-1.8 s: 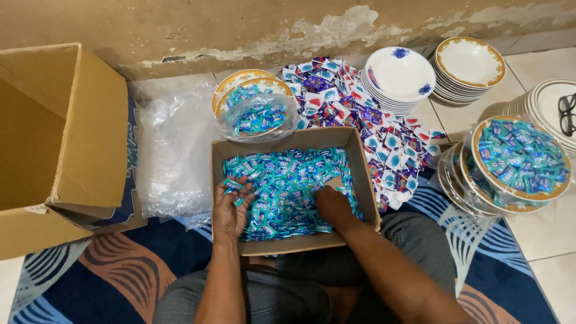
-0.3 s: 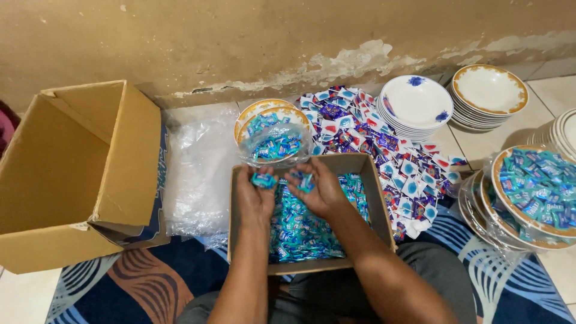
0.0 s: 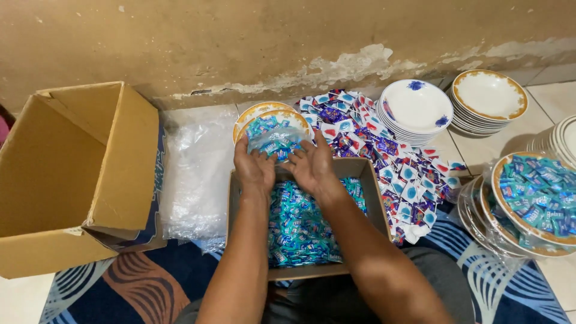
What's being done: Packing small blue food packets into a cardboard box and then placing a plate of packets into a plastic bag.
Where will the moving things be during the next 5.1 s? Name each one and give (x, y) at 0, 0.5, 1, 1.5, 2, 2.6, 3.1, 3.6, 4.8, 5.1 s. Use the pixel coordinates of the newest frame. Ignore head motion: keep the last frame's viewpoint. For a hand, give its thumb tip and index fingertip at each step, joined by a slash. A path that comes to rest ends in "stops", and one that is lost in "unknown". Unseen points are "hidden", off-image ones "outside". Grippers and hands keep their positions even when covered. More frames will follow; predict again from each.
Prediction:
handful of blue packets: hidden hidden hidden hidden hidden (347, 225) (341, 220) (333, 225) (339, 230) (323, 230)
left hand: (242, 128)/(246, 135) (270, 218)/(268, 222) (281, 256)/(285, 247) (285, 227)/(267, 242) (271, 219)/(265, 220) (273, 233)/(273, 224) (263, 222)/(260, 209) (268, 217)/(266, 218) (264, 219)/(263, 232) (247, 209)/(263, 219)
right hand: (318, 130)/(303, 143) (325, 243)/(313, 231) (340, 209)/(334, 216) (339, 234)/(335, 226) (325, 234)/(332, 237) (359, 196)/(339, 213) (336, 217)/(337, 216) (327, 228)/(328, 224) (338, 209)/(328, 219) (331, 208)/(316, 218)

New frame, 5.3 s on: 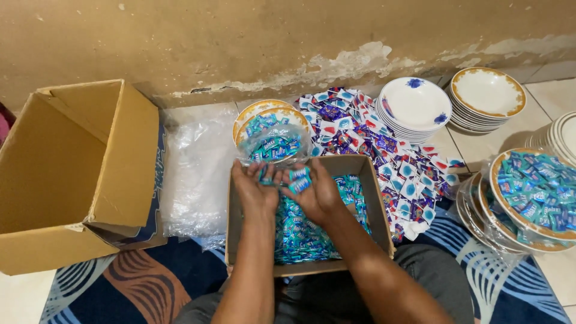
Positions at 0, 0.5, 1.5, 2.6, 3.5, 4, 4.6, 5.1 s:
handful of blue packets: hidden hidden hidden hidden hidden hidden (263, 214) (278, 225)
handful of blue packets: hidden hidden hidden hidden (345, 223) (338, 222) (333, 223) (328, 224)
left hand: (235, 160)/(254, 168) (239, 164)/(256, 160) (249, 210)/(252, 212) (285, 228)/(279, 230) (275, 232)/(281, 226) (276, 238)/(280, 230) (250, 212)/(264, 200) (270, 216)/(277, 211)
right hand: (313, 158)/(295, 166) (326, 157)/(309, 160) (331, 250)/(331, 249) (336, 218)/(336, 221) (340, 209)/(340, 211) (346, 200)/(326, 207) (324, 226)/(325, 232) (327, 213)/(324, 215)

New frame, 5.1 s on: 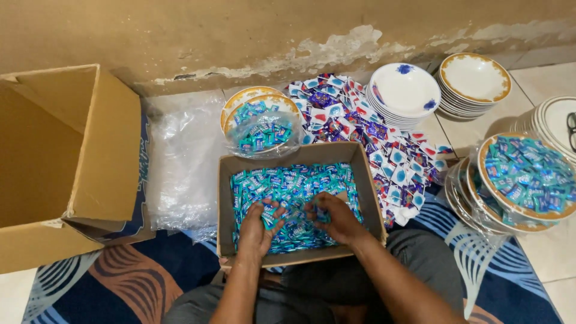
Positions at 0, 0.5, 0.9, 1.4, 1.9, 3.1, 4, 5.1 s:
handful of blue packets: (269, 216) (259, 135) hidden hidden hidden hidden hidden hidden
handful of blue packets: (320, 213) (277, 137) hidden hidden hidden hidden hidden hidden
left hand: (261, 207)/(268, 202) (246, 104)/(243, 111) (240, 137)/(224, 129) (237, 137)/(238, 140) (235, 135)/(236, 137) (357, 280)/(367, 269) (260, 231)/(263, 228) (253, 224)/(263, 213)
right hand: (318, 202)/(316, 204) (291, 112)/(275, 121) (270, 136)/(266, 128) (250, 146)/(260, 149) (244, 139)/(254, 151) (318, 211)/(317, 212) (329, 219)/(327, 217) (329, 222)/(327, 219)

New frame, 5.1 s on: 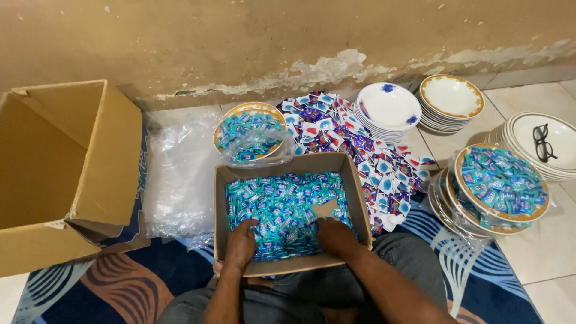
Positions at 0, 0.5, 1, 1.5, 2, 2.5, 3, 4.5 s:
left hand: (247, 231)/(257, 222) (246, 220)/(242, 217) (251, 242)/(256, 238) (261, 229)/(255, 232) (258, 232)/(256, 231) (268, 240)/(260, 238) (235, 211)/(247, 209) (246, 226)/(246, 222)
right hand: (321, 230)/(319, 227) (317, 225)/(323, 230) (325, 217)/(319, 212) (323, 225)/(311, 212) (313, 228)/(319, 227) (316, 211)/(314, 218) (326, 230)/(324, 226) (303, 223)/(303, 221)

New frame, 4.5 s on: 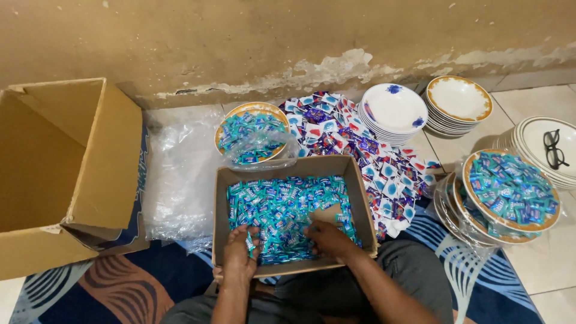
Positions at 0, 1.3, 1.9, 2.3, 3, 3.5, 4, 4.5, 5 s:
left hand: (246, 231)/(246, 227) (257, 217)/(254, 219) (260, 241)/(267, 238) (267, 233)/(265, 232) (257, 220)/(248, 221) (269, 232)/(262, 231) (244, 213)/(259, 207) (259, 248)/(268, 247) (259, 220)/(258, 225)
right hand: (305, 229)/(305, 226) (302, 233)/(298, 229) (321, 218)/(328, 220) (327, 210)/(327, 210) (318, 230)/(316, 220) (327, 216)/(320, 211) (329, 240)/(332, 241) (324, 210)/(323, 211) (321, 224)/(320, 229)

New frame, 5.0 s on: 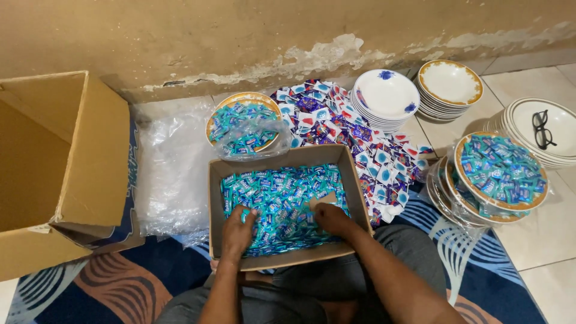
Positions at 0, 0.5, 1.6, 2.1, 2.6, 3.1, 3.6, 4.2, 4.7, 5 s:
handful of blue packets: (237, 211) (233, 211) (246, 181) hidden hidden hidden hidden hidden hidden hidden
handful of blue packets: hidden (319, 195) (289, 183) hidden hidden hidden hidden hidden hidden hidden
left hand: (254, 210)/(253, 215) (245, 207)/(233, 204) (231, 163)/(242, 170) (217, 129)/(224, 131) (249, 205)/(249, 205) (265, 240)/(267, 235) (233, 206)/(232, 208) (254, 235)/(258, 234) (239, 205)/(240, 200) (248, 231)/(249, 227)
right hand: (317, 212)/(316, 217) (322, 190)/(332, 194) (300, 159)/(284, 172) (297, 122)/(274, 129) (299, 222)/(290, 220) (330, 208)/(326, 179) (308, 228)/(305, 227) (313, 202)/(306, 190) (313, 229)/(312, 226) (312, 202)/(310, 203)

